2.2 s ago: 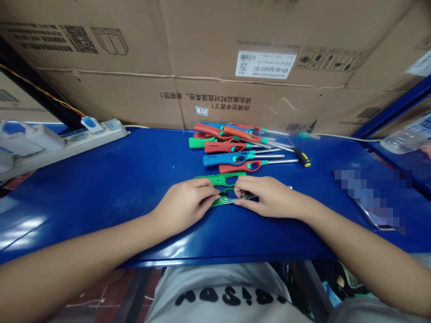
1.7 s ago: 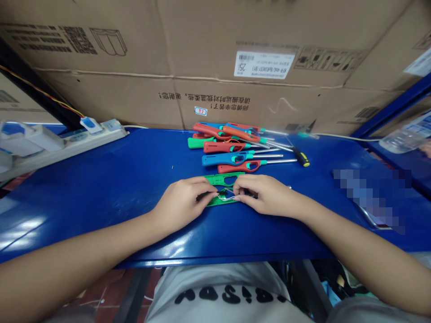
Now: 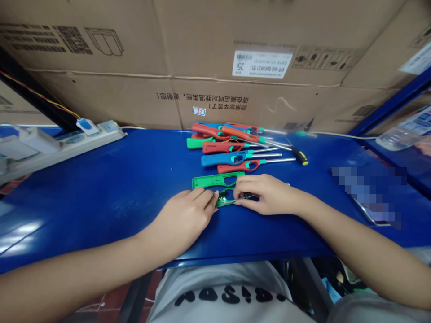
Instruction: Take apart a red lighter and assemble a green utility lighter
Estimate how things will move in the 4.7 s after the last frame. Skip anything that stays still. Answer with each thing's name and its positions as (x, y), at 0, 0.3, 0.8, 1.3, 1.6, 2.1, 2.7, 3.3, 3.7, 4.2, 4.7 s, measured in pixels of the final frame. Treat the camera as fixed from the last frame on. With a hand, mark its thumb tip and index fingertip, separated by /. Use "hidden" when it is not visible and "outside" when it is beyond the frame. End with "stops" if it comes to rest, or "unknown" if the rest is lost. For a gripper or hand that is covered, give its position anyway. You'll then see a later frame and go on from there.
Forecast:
left hand: (215, 208)/(216, 197) (216, 206)/(220, 194) (220, 206)/(228, 193) (221, 207)/(230, 195) (222, 207)/(229, 194) (222, 208)/(230, 198) (221, 208)/(227, 203) (221, 208)/(228, 198) (220, 206)/(227, 198) (217, 206)/(226, 198) (218, 206)/(230, 203)
right hand: (239, 202)/(238, 203) (238, 203)/(240, 202) (233, 196)/(234, 195) (236, 195)/(240, 194) (236, 196)/(241, 197) (237, 197)/(242, 199) (235, 198)/(238, 199) (234, 197)/(235, 197) (236, 197)/(237, 196) (241, 203)/(242, 199) (238, 200)/(244, 198)

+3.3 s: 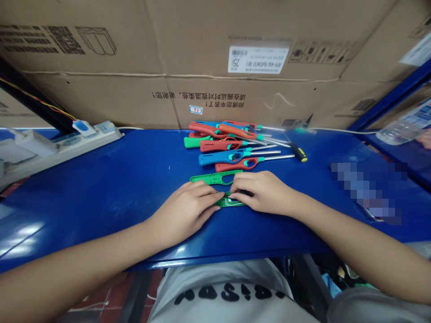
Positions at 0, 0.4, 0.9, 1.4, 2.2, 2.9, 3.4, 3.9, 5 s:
open green lighter body with metal tube: (227, 201) (227, 199) (227, 198) (229, 194) (228, 195) (228, 195) (226, 196) (233, 196) (237, 201)
left hand: (219, 207)/(226, 197) (218, 205)/(225, 196) (215, 205)/(224, 196) (216, 205)/(228, 201) (214, 204)/(225, 202) (215, 204)/(226, 201) (216, 204)/(223, 200) (214, 204)/(226, 203) (213, 205)/(226, 211)
right hand: (232, 195)/(233, 196) (234, 195)/(235, 194) (239, 201)/(241, 198) (235, 199)/(242, 196) (242, 199)/(239, 199) (241, 198)/(238, 203) (241, 214)/(234, 208) (256, 160)/(251, 158) (295, 134)/(298, 128)

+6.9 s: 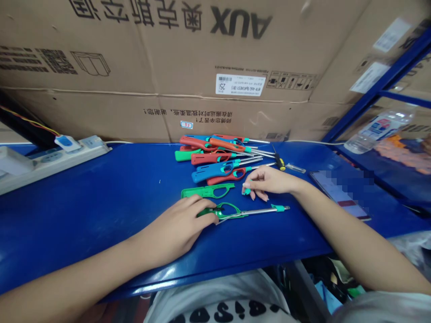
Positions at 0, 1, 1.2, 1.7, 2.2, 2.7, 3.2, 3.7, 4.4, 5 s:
open green lighter body with metal tube: (228, 213) (227, 213) (227, 213) (218, 211) (217, 212) (213, 214) (213, 214) (215, 215) (229, 209) (223, 210)
small teal trigger piece: (247, 191) (241, 188) (234, 201) (228, 205) (224, 208) (221, 209) (220, 210) (221, 211) (225, 209) (224, 208)
clear lighter fuel tank: (296, 169) (296, 169) (296, 169) (296, 169) (296, 169) (296, 169) (296, 169) (296, 169) (294, 166) (246, 186)
left hand: (207, 221)/(219, 223) (207, 221)/(217, 223) (209, 219)/(217, 221) (209, 219)/(212, 210) (210, 219)/(216, 208) (209, 221)/(217, 210) (208, 221)/(215, 211) (210, 222)/(221, 208) (212, 220)/(222, 207) (216, 218)/(221, 194)
right hand: (242, 187)/(245, 195) (246, 191)/(247, 190) (242, 200)/(244, 200) (242, 205)/(242, 210) (235, 206)/(236, 211) (231, 210)/(234, 215) (233, 210)/(234, 216) (235, 212)/(235, 218) (298, 167)/(296, 165) (245, 197)/(245, 191)

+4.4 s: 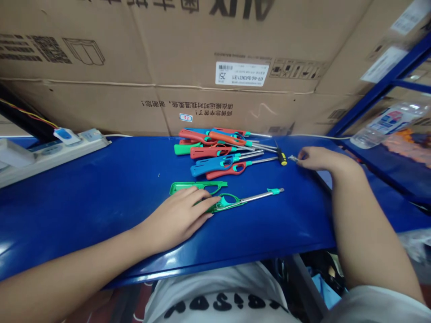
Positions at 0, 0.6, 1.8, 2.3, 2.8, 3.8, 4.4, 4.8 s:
open green lighter body with metal tube: (227, 203) (221, 203) (215, 204) stops
clear lighter fuel tank: (296, 161) (244, 179) (208, 192) (208, 194) (207, 199) stops
left hand: (210, 214)/(220, 201) (214, 211)/(219, 188) (212, 199)/(212, 199) (211, 201)/(211, 198) (212, 205)/(213, 203) (211, 200)/(215, 206) stops
right hand: (300, 162)/(298, 160) (243, 191)/(244, 185) (221, 193)/(229, 190) (223, 200)/(223, 201) (224, 201)/(225, 202) (224, 193)/(227, 194) stops

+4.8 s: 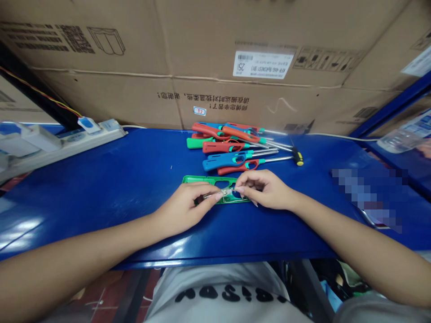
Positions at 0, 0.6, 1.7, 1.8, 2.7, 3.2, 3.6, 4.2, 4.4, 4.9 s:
left hand: (223, 196)/(226, 202) (224, 196)/(227, 201) (224, 199)/(229, 202) (224, 198)/(228, 201) (225, 198)/(227, 204) (223, 195)/(227, 201) (223, 193)/(225, 200) (223, 192)/(227, 194) (219, 191)/(227, 184) (217, 203)/(224, 197)
right hand: (235, 191)/(238, 192) (235, 192)/(238, 193) (234, 192)/(235, 195) (234, 192)/(235, 195) (234, 191)/(235, 196) (233, 189)/(234, 194) (234, 188)/(232, 190) (235, 184)/(236, 190) (239, 175)/(237, 183) (240, 175)/(239, 183)

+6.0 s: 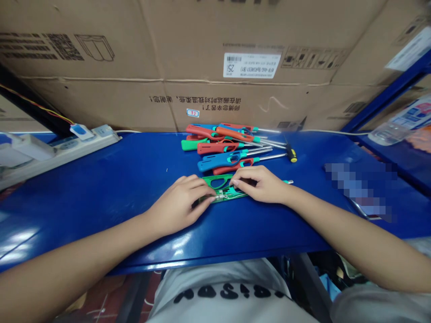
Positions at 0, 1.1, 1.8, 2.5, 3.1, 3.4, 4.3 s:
right hand: (234, 184)/(233, 189) (234, 188)/(231, 191) (233, 197)/(230, 193) stops

